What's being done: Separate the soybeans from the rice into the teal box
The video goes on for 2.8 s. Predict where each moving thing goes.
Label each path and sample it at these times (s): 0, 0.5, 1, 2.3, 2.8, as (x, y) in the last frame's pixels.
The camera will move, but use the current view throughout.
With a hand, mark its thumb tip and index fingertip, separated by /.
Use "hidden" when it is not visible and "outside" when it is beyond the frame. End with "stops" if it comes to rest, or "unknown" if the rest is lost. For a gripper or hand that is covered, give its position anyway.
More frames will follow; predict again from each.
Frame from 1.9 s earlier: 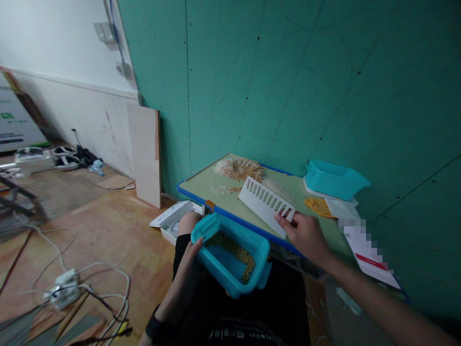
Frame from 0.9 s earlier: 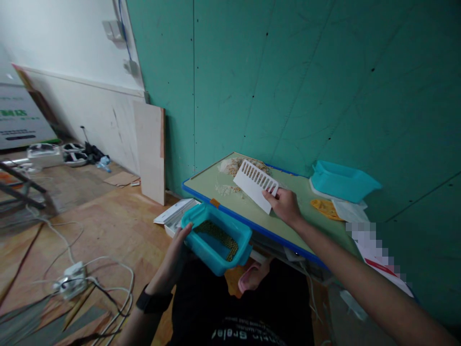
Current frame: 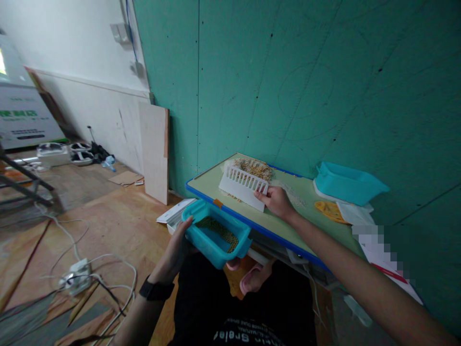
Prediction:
white slotted plastic scraper: (243, 185) (240, 188) (237, 191) (232, 198) (250, 183)
left hand: (193, 217)/(197, 210) (194, 217)/(197, 210) (195, 216)/(199, 213) (197, 220)/(201, 213) (193, 225)/(198, 220)
right hand: (253, 193)/(257, 202) (247, 195)/(255, 204) (248, 196)/(250, 205) (244, 204)/(243, 208) (256, 192)/(259, 204)

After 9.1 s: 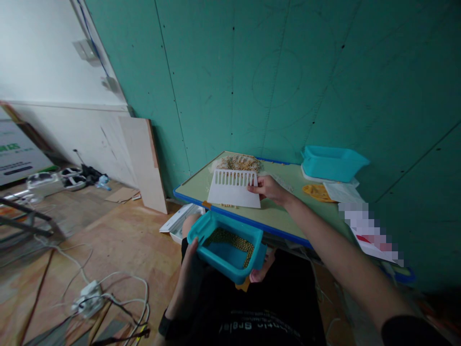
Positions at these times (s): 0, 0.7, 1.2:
left hand: (200, 228)/(201, 223) (197, 235)/(196, 229) (197, 234)/(192, 227)
right hand: (242, 190)/(246, 190) (243, 202)/(242, 195) (244, 191)/(246, 186)

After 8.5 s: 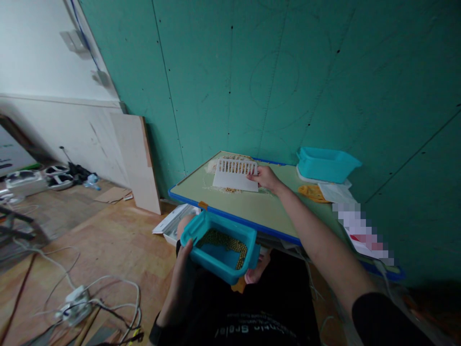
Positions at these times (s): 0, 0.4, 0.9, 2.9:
white slotted plastic scraper: (236, 175) (235, 175) (234, 178) (231, 186)
right hand: (245, 177)/(246, 176) (243, 178)/(246, 176) (241, 181)/(244, 179) (238, 189)/(241, 185)

